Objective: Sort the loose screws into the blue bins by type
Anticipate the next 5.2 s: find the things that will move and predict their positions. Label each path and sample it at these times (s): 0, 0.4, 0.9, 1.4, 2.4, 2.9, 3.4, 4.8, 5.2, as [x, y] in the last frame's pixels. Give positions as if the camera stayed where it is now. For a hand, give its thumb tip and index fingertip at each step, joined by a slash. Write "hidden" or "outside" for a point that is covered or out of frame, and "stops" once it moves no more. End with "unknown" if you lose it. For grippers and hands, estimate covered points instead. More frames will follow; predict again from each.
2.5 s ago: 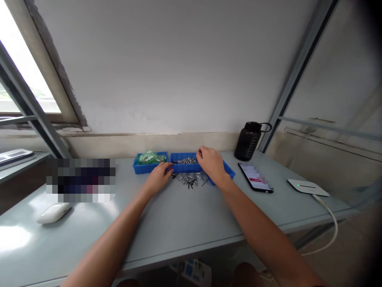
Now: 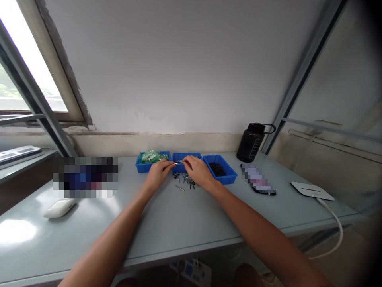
right hand: [184, 163]/[182, 164] [180, 169]/[179, 170] [181, 166]/[180, 167] [184, 166]/[183, 169] [183, 170]/[181, 170] [183, 164]/[180, 165] [183, 171]/[181, 172] [184, 163]/[181, 163] [184, 167]/[182, 164]

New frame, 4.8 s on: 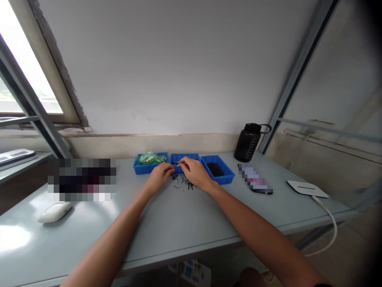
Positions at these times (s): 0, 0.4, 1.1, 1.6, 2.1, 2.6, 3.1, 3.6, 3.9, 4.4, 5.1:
left hand: [173, 169]/[175, 171] [171, 169]/[173, 170] [178, 184]/[179, 185] [174, 185]/[176, 187] [172, 171]/[175, 172] [174, 173]/[177, 175] [173, 168]/[176, 170] [174, 170]/[175, 173] [173, 169]/[175, 171] [173, 168]/[175, 170] [174, 171]/[177, 174]
right hand: [182, 164]/[179, 164] [183, 168]/[180, 165] [184, 166]/[183, 163] [179, 171]/[177, 170] [180, 174]/[179, 175] [178, 169]/[176, 170] [179, 173]/[179, 176] [179, 166]/[177, 167] [179, 167]/[177, 167] [180, 172]/[180, 174] [180, 166]/[176, 167]

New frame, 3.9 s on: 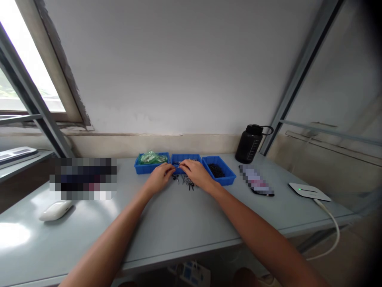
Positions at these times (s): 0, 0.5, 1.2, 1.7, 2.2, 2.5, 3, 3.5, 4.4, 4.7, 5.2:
left hand: [174, 169]/[176, 171] [174, 168]/[176, 170] [175, 172]/[178, 174] [173, 169]/[175, 171] [173, 167]/[174, 169] [173, 169]/[174, 168] [179, 179]/[176, 181] [175, 176]/[177, 176] [175, 171]/[177, 173] [174, 171]/[177, 173] [175, 168]/[176, 169]
right hand: [180, 167]/[178, 167] [181, 172]/[181, 174] [181, 167]/[178, 167] [182, 174]/[182, 176] [182, 176]/[179, 177] [184, 173]/[181, 175] [190, 162]/[187, 159] [182, 173]/[178, 171] [183, 167]/[182, 169] [181, 167]/[179, 167] [182, 172]/[182, 174]

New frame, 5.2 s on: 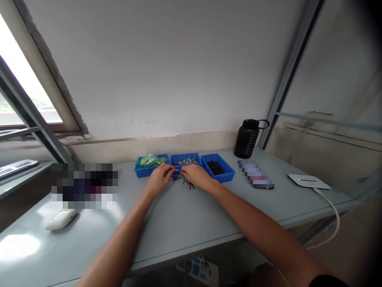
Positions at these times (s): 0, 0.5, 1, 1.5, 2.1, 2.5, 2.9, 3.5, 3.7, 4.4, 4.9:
left hand: [174, 169]/[175, 170] [177, 174]/[180, 176] [176, 170]/[177, 171] [177, 175]/[177, 178] [173, 168]/[174, 170] [176, 169]/[176, 170] [173, 168]/[173, 170] [177, 174]/[179, 171] [177, 173]/[178, 174] [175, 169]/[175, 171] [173, 166]/[173, 168]
right hand: [182, 172]/[182, 174] [179, 167]/[176, 169] [180, 175]/[180, 177] [179, 169]/[178, 170] [182, 166]/[180, 167] [180, 175]/[179, 177] [181, 167]/[180, 168] [180, 167]/[178, 169] [179, 169]/[177, 170] [179, 172]/[178, 172] [181, 169]/[180, 171]

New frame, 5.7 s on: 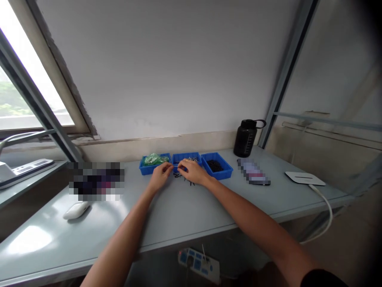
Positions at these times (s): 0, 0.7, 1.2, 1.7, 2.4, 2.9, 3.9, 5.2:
left hand: [173, 167]/[174, 169] [174, 173]/[176, 172] [176, 174]/[178, 173] [177, 174]/[180, 173] [177, 169]/[178, 170] [175, 167]/[178, 168] [178, 172]/[180, 173] [174, 166]/[175, 167]
right hand: [180, 169]/[178, 169] [187, 166]/[186, 161] [185, 164]/[181, 161] [188, 173]/[185, 175] [183, 165]/[180, 165] stops

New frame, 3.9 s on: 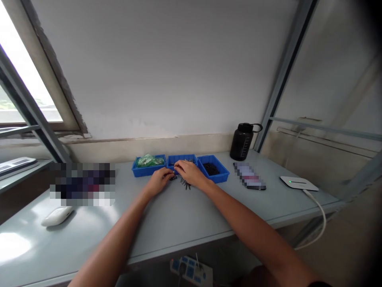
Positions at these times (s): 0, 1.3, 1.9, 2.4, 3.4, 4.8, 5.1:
small bunch of silver screws: hidden [174, 167] [175, 166] [176, 167] [182, 160] hidden hidden
left hand: [173, 174]/[175, 175] [169, 168]/[170, 169] [171, 171]/[172, 172] [171, 171]/[172, 173] [170, 173]/[172, 171] [173, 176]/[175, 178] [173, 174]/[175, 175]
right hand: [176, 168]/[174, 169] [178, 169]/[176, 170] [179, 166]/[177, 167] [180, 165]/[177, 166] [184, 164]/[182, 164] [177, 170]/[176, 171] [176, 168]/[174, 168]

